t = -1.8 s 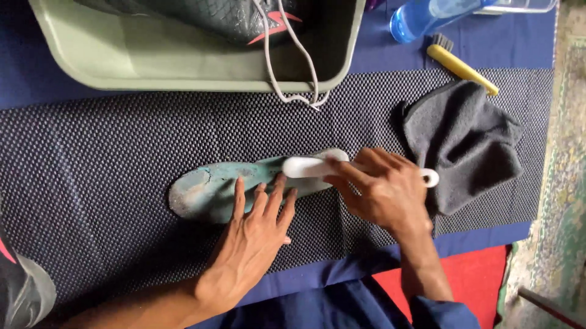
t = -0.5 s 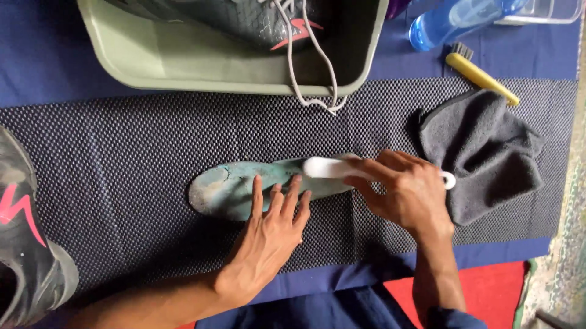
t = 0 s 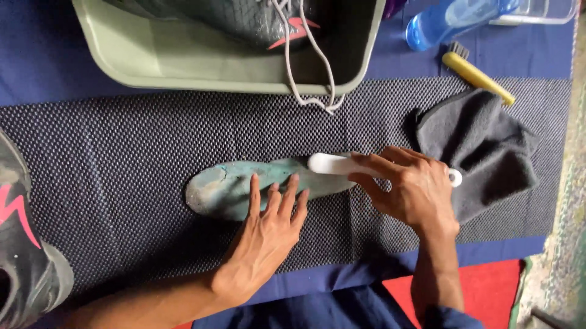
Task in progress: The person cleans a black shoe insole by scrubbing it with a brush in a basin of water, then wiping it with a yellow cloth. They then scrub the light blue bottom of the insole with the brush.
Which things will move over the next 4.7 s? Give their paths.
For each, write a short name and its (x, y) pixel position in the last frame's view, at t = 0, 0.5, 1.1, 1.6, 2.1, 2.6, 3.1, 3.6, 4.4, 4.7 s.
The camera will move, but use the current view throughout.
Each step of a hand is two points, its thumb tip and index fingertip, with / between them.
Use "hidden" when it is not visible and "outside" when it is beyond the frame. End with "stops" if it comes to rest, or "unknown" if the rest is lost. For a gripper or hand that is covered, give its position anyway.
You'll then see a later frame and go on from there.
white scrub brush: (377, 169) (387, 176) (366, 193) (382, 184) (399, 174) (405, 188) (397, 189) (392, 189) (357, 176) (341, 187)
left hand: (286, 222)/(304, 188) (284, 221)/(304, 188) (284, 222)/(302, 191) (279, 224)/(304, 191) (282, 223)/(305, 192) (281, 222)/(306, 192) (280, 220)/(306, 192) (287, 240)/(299, 196) (268, 230)/(279, 210) (273, 245)/(279, 226)
right hand: (349, 173)/(345, 153) (361, 181)/(359, 164) (347, 196)/(347, 179) (368, 185)/(369, 169) (373, 176)/(370, 159) (377, 195)/(386, 188) (368, 193)/(369, 179) (364, 190)/(364, 177) (336, 179)/(333, 165) (327, 190)/(324, 173)

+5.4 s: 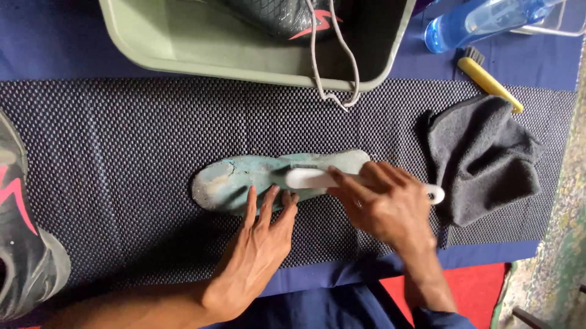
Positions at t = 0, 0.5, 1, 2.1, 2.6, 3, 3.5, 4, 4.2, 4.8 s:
white scrub brush: (359, 185) (353, 185) (355, 182) (348, 184) (349, 191) (351, 175) (361, 169) (353, 184) (344, 195) (327, 229)
left hand: (270, 230)/(286, 207) (271, 234)/(287, 204) (272, 230)/(279, 208) (272, 228)/(280, 203) (273, 226)/(283, 201) (271, 227)/(275, 210) (267, 223)/(273, 206) (270, 225)/(276, 208) (267, 229)/(279, 211) (241, 192)/(261, 184)
right hand: (334, 186)/(333, 167) (330, 186)/(329, 169) (333, 183)/(330, 166) (325, 185)/(318, 169) (332, 190)/(327, 172) (332, 175)/(330, 158) (332, 177)/(330, 160) (332, 187)/(330, 173) (331, 195)/(330, 184) (332, 228)/(317, 217)

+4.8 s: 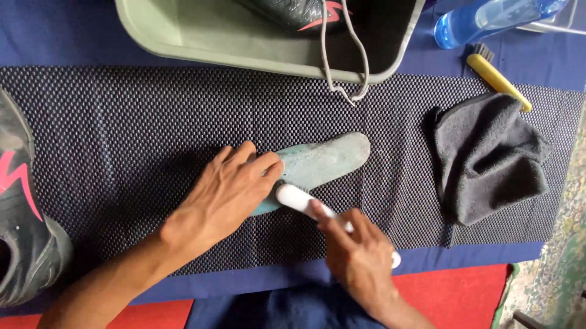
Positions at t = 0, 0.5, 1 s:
white scrub brush: (333, 222) (329, 220) (359, 193)
right hand: (338, 221)/(324, 209) (332, 218)/(325, 209) (351, 199)/(344, 185)

